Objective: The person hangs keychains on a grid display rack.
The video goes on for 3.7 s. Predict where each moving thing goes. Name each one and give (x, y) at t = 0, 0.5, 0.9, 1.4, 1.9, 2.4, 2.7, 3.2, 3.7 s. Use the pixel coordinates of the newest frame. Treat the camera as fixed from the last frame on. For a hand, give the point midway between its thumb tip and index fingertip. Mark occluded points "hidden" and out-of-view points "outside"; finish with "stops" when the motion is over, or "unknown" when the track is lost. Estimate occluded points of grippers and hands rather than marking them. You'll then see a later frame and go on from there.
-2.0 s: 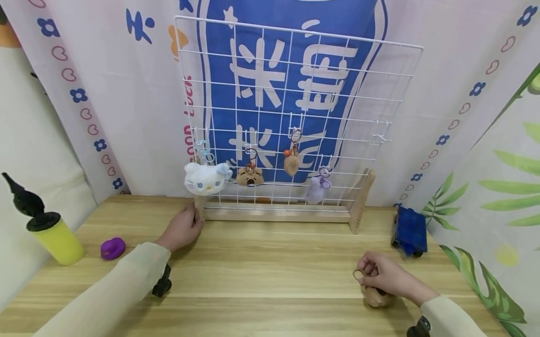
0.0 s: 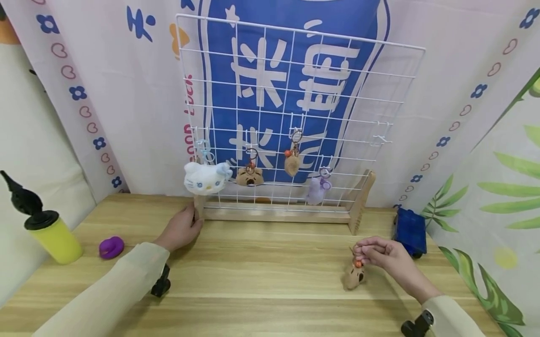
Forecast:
brown plush keychain with orange bead: (354, 276) (356, 243) (368, 214) (377, 188) (377, 170) (368, 170) stops
right hand: (351, 246) (358, 220) (375, 192) (387, 162) (387, 146) (380, 148) (380, 150) (379, 154) unknown

